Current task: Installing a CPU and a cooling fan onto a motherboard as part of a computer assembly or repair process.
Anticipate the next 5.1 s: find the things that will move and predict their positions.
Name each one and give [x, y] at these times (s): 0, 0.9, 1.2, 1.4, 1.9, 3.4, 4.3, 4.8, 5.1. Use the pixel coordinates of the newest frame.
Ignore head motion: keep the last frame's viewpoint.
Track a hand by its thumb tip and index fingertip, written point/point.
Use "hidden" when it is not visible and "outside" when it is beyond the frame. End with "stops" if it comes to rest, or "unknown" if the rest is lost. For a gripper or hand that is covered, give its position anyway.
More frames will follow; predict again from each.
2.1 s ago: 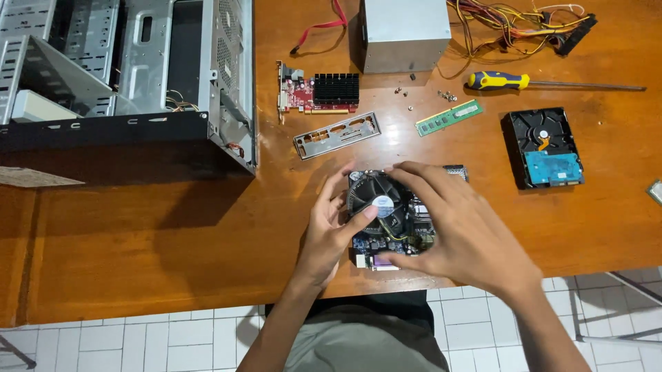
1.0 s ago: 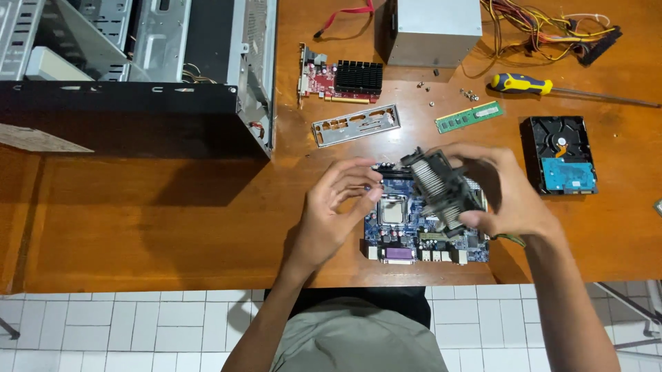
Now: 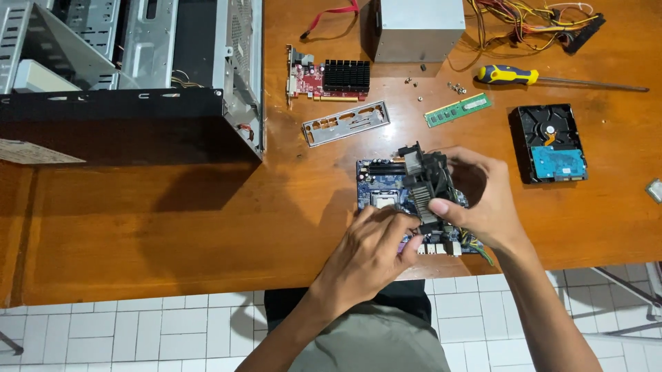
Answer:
black CPU cooling fan with heatsink: [430, 190] [420, 195] [415, 197] [419, 195] [414, 199] [433, 169] [431, 199] [431, 199] [420, 196]
left hand: [416, 237]/[414, 228] [406, 240]/[400, 237] [409, 241]/[401, 229] [407, 233]/[407, 216] [406, 236]/[391, 220] [409, 206]/[411, 193] [412, 243]/[392, 214] [407, 246]/[388, 215] [406, 244]/[375, 211]
right hand: [431, 203]/[424, 168] [409, 213]/[417, 168] [412, 197]/[410, 183] [421, 181]/[417, 187] [405, 191]/[413, 197] [416, 170]/[462, 161] [419, 206]/[436, 184] [415, 226]/[444, 178] [409, 238]/[434, 169]

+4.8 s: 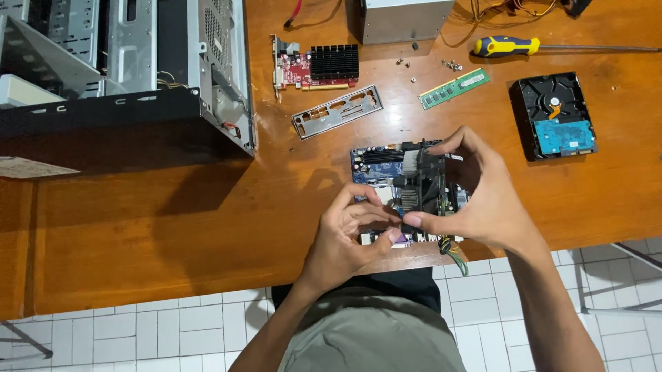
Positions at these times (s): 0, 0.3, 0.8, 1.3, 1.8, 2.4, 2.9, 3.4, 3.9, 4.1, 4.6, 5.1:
black CPU cooling fan with heatsink: [423, 186] [410, 183] [401, 174] [411, 192] [385, 194] [376, 193] [374, 194] [376, 191] [374, 197] stops
left hand: [400, 236]/[379, 206] [399, 235]/[365, 203] [403, 220]/[375, 184] [335, 207]/[314, 191] [335, 206]/[328, 174] [334, 206]/[337, 180] [333, 197]/[336, 170] [336, 197]/[347, 169] [339, 196]/[350, 174] [342, 198]/[351, 175] [322, 192]/[325, 163] [340, 218]/[348, 184]
right hand: [407, 215]/[435, 162] [401, 228]/[423, 153] [404, 224]/[413, 139] [414, 236]/[398, 167] [393, 231]/[370, 165] [378, 231]/[363, 166] [375, 234]/[360, 171] [381, 229]/[371, 161] [379, 233]/[368, 164] [375, 234]/[366, 165] [392, 241]/[381, 146] [451, 176]/[473, 181]

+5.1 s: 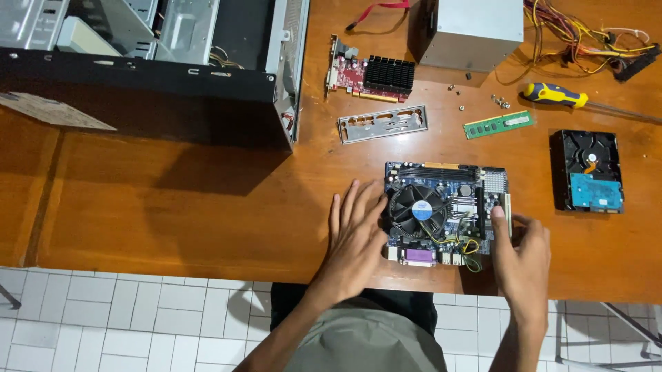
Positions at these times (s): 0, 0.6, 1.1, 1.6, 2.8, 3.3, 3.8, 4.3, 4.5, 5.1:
black CPU cooling fan with heatsink: [417, 212] [416, 212] [438, 220] [446, 213] [466, 214] [466, 215] [464, 212] [470, 219] stops
blue motherboard: [447, 214] [448, 221] [449, 222] [455, 204] [470, 199] stops
left hand: [381, 229]/[390, 197] [389, 223]/[391, 195] [402, 222]/[407, 175] [462, 231]/[445, 208] [500, 236]/[472, 200] [503, 236]/[478, 186] [492, 230]/[476, 187] [492, 247]/[478, 195] [503, 241]/[482, 189] [497, 244]/[478, 183]
right hand: [498, 210]/[511, 217] [496, 224]/[486, 227] [504, 216]/[480, 219] [549, 189]/[547, 165] [495, 225]/[482, 203] [496, 220]/[479, 204] [475, 219]/[474, 193] [471, 222]/[479, 203] [474, 225]/[485, 208] [475, 237]/[474, 191]

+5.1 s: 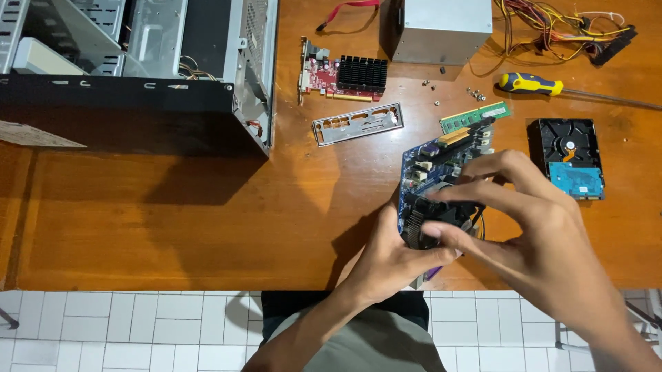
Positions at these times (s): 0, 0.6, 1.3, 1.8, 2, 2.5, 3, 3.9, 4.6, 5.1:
black CPU cooling fan with heatsink: [434, 220] [421, 206] [417, 196] [414, 198] [411, 197] [406, 197] [403, 198] [402, 243] [405, 261] [409, 267]
blue motherboard: [442, 194] [436, 201] [426, 194] [424, 197] [423, 196] [426, 197] [424, 198] [439, 238] [448, 252] [447, 258]
left hand: [456, 246]/[441, 183] [425, 209]/[413, 183] [418, 186]/[422, 178] [415, 190]/[423, 178] [413, 189]/[421, 177] [408, 188]/[414, 182] [402, 190]/[408, 188] [387, 256]/[398, 209] [366, 295]/[388, 278] [388, 294]/[391, 286]
right hand: [433, 240]/[431, 194] [430, 266]/[438, 194] [422, 245]/[406, 225] [397, 235]/[410, 220] [397, 235]/[398, 220] [397, 231]/[395, 214] [409, 241]/[388, 213] [453, 243]/[445, 222] [463, 255]/[434, 229] [460, 274]/[453, 253]

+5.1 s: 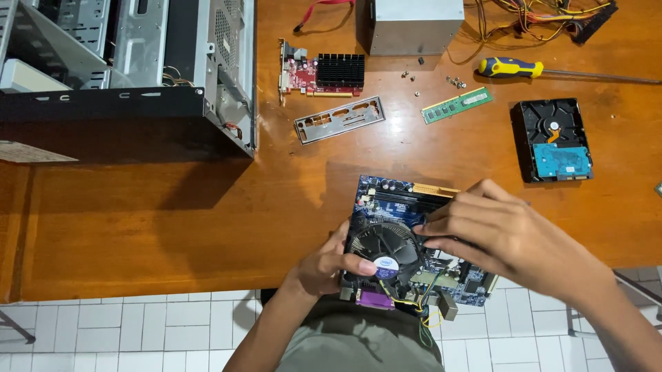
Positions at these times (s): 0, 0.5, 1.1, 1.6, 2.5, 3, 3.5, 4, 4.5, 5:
black CPU cooling fan with heatsink: [386, 253] [393, 262] [400, 265] [395, 277] [392, 275] [389, 256] [389, 255] [389, 250] [397, 248] [393, 251]
blue motherboard: [426, 243] [435, 250] [437, 253] [426, 247] [420, 232] [404, 212] [406, 211] [406, 209] [416, 211] [418, 214]
left hand: [372, 282]/[370, 273] [379, 290]/[380, 285] [390, 286]/[401, 227] [391, 300]/[413, 236] [389, 309]/[378, 212] [398, 284]/[371, 205] [403, 277]/[400, 278] [397, 278]/[371, 220] [393, 273]/[377, 211] [391, 275]/[387, 208]
right hand: [433, 255]/[424, 235] [450, 253]/[426, 245] [462, 260]/[452, 254] [449, 284]/[446, 257] [427, 255]/[426, 256] [413, 232]/[409, 236] [417, 241]/[412, 222] [408, 227]/[405, 224] [429, 226]/[405, 226] [429, 232]/[424, 240]

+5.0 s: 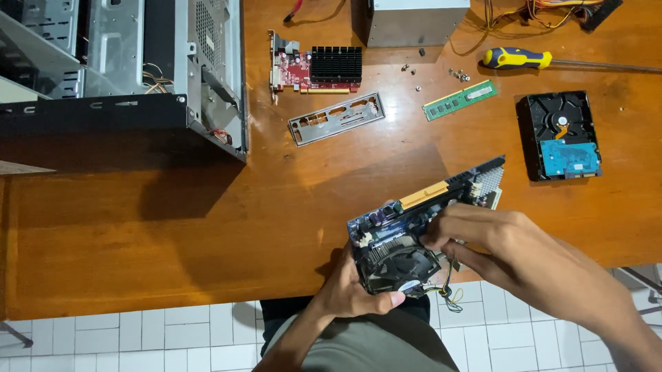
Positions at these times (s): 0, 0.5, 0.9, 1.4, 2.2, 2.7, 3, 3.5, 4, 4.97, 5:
black CPU cooling fan with heatsink: [399, 268] [375, 243] [361, 229] [374, 215] [374, 237] [373, 241] [369, 244] [368, 244] [371, 240] [373, 230] [373, 230]
blue motherboard: [425, 226] [413, 220] [408, 209] [408, 200] [406, 203] [402, 203] [396, 203] [391, 198] [391, 197] [401, 211] [401, 213]
left hand: [398, 294]/[392, 218] [371, 262]/[389, 223] [343, 224]/[373, 220] [357, 207]/[393, 208] [362, 245]/[387, 227] [339, 249]/[389, 229] [337, 248]/[374, 230] [341, 250]/[369, 223] [345, 248]/[374, 219] [332, 209]/[347, 194] [334, 216]/[328, 194]
right hand: [439, 250]/[433, 256] [464, 260]/[454, 231] [410, 298]/[431, 265] [415, 242]/[415, 237] [421, 271]/[438, 264] [415, 268]/[435, 274] [410, 269]/[426, 266] [405, 268]/[413, 250] [417, 259]/[408, 231] [368, 269]/[358, 198] [368, 269]/[358, 200]

